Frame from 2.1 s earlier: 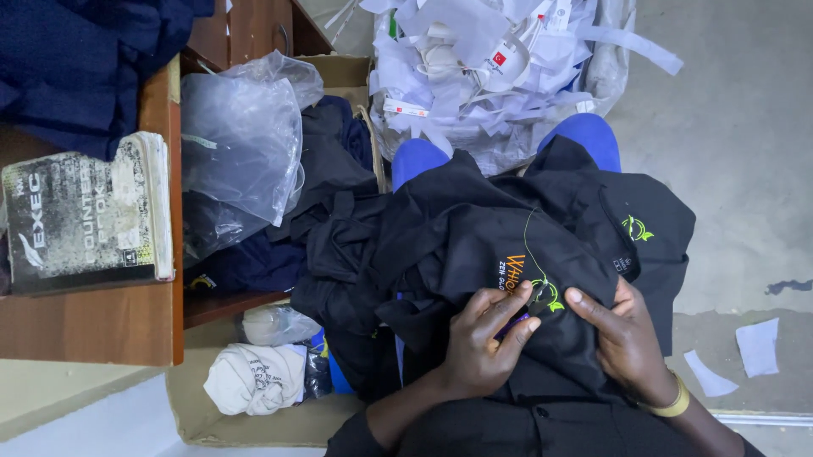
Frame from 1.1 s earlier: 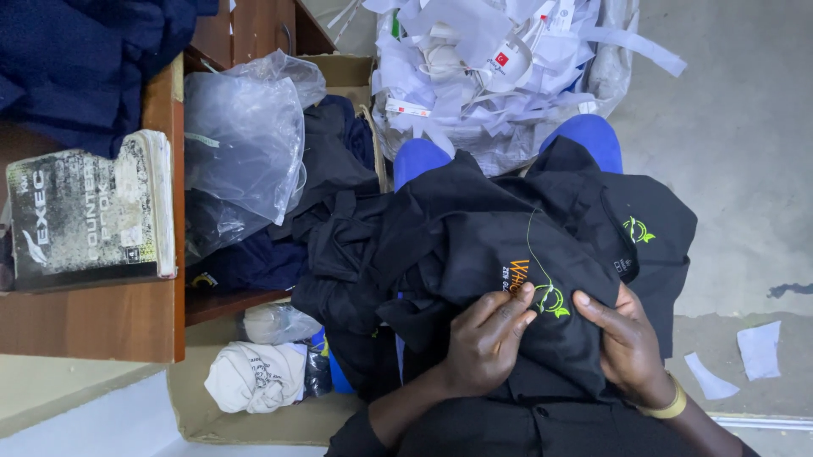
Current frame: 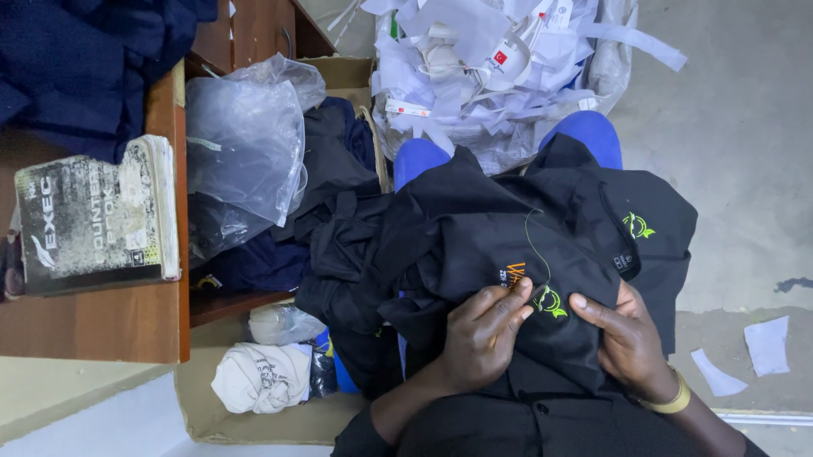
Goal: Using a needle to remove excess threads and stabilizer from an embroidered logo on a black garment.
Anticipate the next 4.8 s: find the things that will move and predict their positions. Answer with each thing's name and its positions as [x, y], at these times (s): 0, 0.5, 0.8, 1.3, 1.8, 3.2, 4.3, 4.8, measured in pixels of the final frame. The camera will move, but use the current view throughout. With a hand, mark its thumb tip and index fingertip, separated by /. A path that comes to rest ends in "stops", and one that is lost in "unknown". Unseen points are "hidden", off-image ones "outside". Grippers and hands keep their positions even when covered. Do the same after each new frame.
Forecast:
left hand: [527, 307]/[527, 282] [527, 309]/[526, 284] [525, 307]/[527, 283] [539, 319]/[531, 285] [542, 317]/[536, 282] [540, 309]/[538, 282] [539, 305]/[534, 280] [513, 305]/[520, 289]
right hand: [571, 300]/[557, 269] [572, 301]/[555, 279] [569, 307]/[562, 282] [577, 286]/[562, 270] [579, 287]/[569, 260] [583, 288]/[579, 257] [578, 288]/[573, 259] [594, 275]/[577, 252]

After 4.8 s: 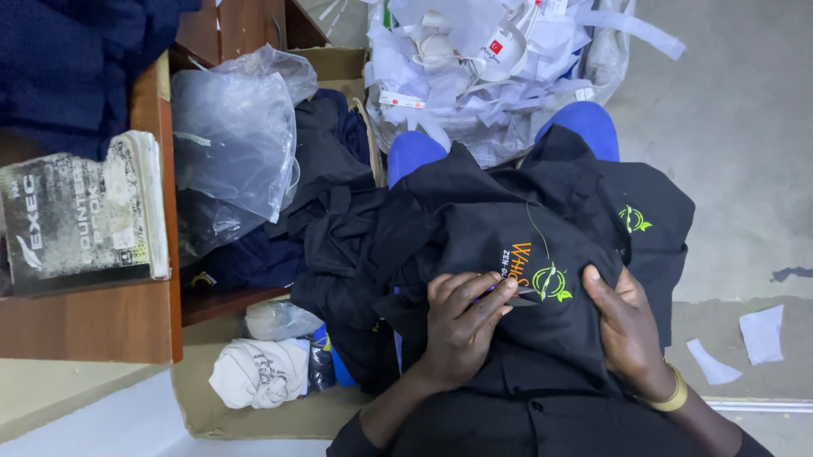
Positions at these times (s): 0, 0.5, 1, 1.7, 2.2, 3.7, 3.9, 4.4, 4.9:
purple thread snips: [511, 298] [518, 305] [512, 297] [513, 306] [501, 291] [502, 278] stops
left hand: [507, 302]/[513, 286] [517, 308]/[521, 288] [511, 299]/[510, 286] [517, 311]/[522, 291] [515, 314]/[520, 289] [516, 288]/[505, 293] [511, 289]/[517, 290] [507, 294]/[523, 292] [518, 298]/[531, 290]
right hand: [589, 270]/[572, 247] [580, 278]/[566, 262] [576, 281]/[556, 259] [562, 293]/[558, 269] [548, 299]/[550, 266] [539, 297]/[543, 278] [540, 296]/[545, 274] [540, 297]/[528, 270] [546, 290]/[542, 261]

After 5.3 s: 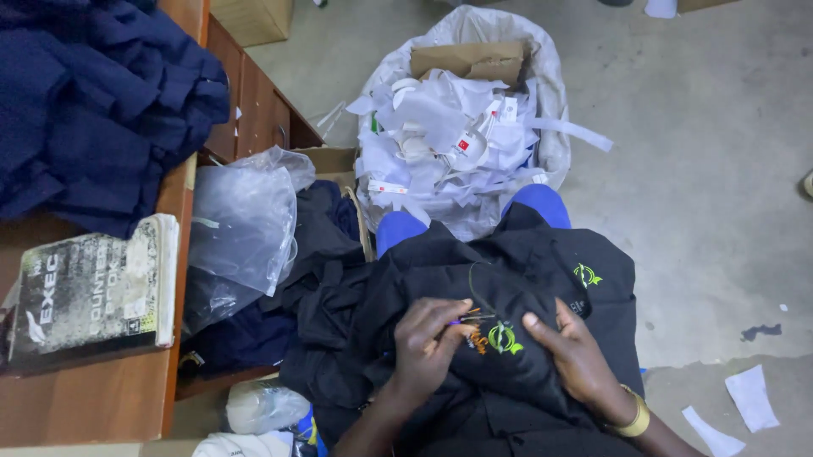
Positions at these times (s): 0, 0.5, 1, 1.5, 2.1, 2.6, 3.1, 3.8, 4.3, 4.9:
black garment with embroidered logo: [495, 302] [488, 301] [495, 299] [491, 309] [486, 310] stops
purple thread snips: [465, 319] [482, 313] [404, 315] [406, 332] [463, 349] [463, 341] stops
left hand: [472, 323]/[469, 306] [506, 319]/[522, 309] [403, 292]/[403, 266] [398, 305]/[395, 278] [466, 353]/[469, 321] [470, 352]/[464, 318] [468, 352]/[462, 318] [472, 351]/[465, 325] [467, 349]/[464, 327] [464, 345]/[462, 326]
right hand: [527, 317]/[518, 295] [545, 296]/[538, 286] [569, 328]/[564, 286] [560, 349]/[556, 342] [549, 336]/[538, 332] [553, 339]/[537, 334] [556, 355]/[551, 351] [559, 361]/[552, 349] [556, 362]/[550, 349] [553, 373]/[550, 354]

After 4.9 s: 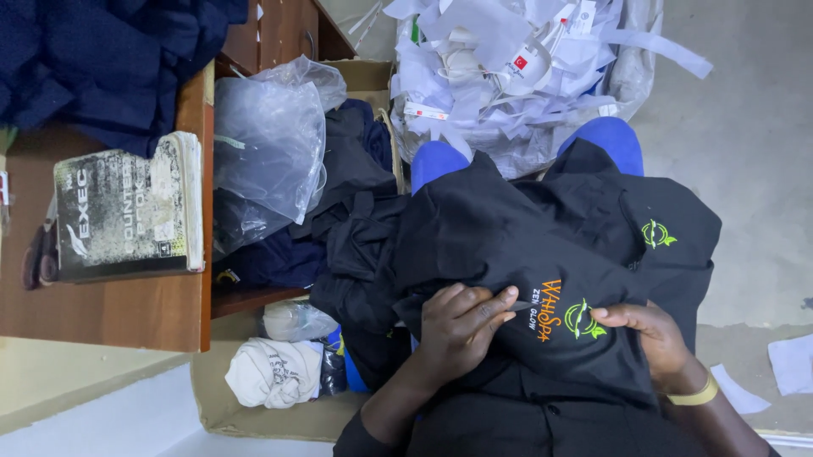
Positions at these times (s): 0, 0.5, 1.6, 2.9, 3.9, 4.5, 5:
right hand: [599, 337]/[598, 318] [605, 331]/[599, 318] [596, 341]/[595, 322] [590, 348]/[594, 322] [587, 353]/[593, 326] [577, 334]/[572, 318] [578, 323]/[565, 297]

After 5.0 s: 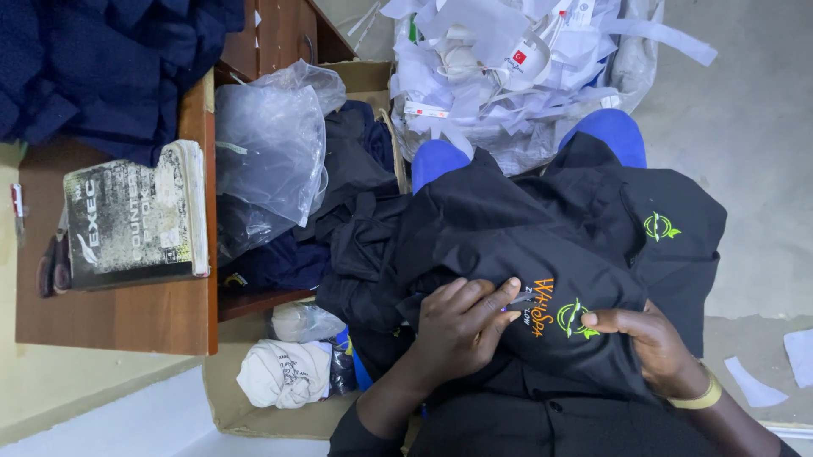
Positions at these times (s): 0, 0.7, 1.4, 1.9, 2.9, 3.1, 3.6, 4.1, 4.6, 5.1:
right hand: [579, 316]/[565, 291] [582, 323]/[572, 305] [607, 316]/[592, 312] [593, 330]/[587, 316] [608, 317]/[600, 312] [607, 321]/[600, 308] [605, 318]/[599, 311] [612, 314]/[603, 312] [610, 323]/[603, 310] [607, 319]/[601, 309]

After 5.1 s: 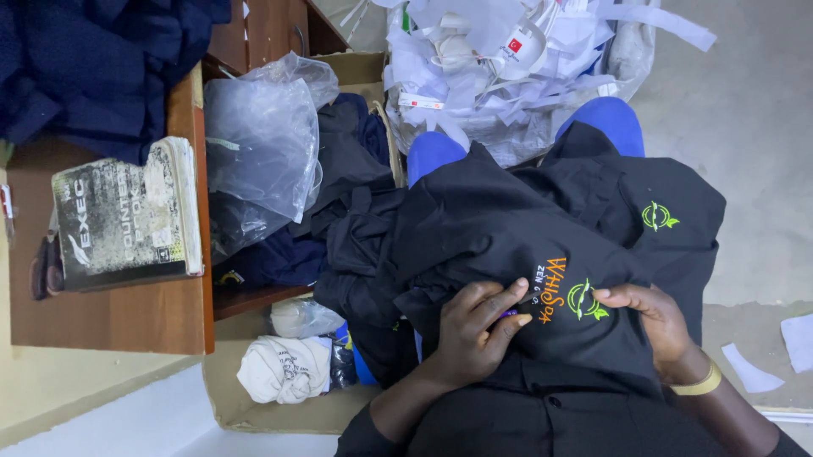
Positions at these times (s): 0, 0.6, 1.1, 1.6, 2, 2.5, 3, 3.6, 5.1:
right hand: [607, 310]/[601, 300] [605, 312]/[599, 300] [608, 306]/[603, 296] [606, 310]/[601, 295] [607, 305]/[601, 292] [607, 308]/[601, 298] [607, 315]/[603, 302] [612, 297]/[605, 286] [606, 295]/[575, 296]

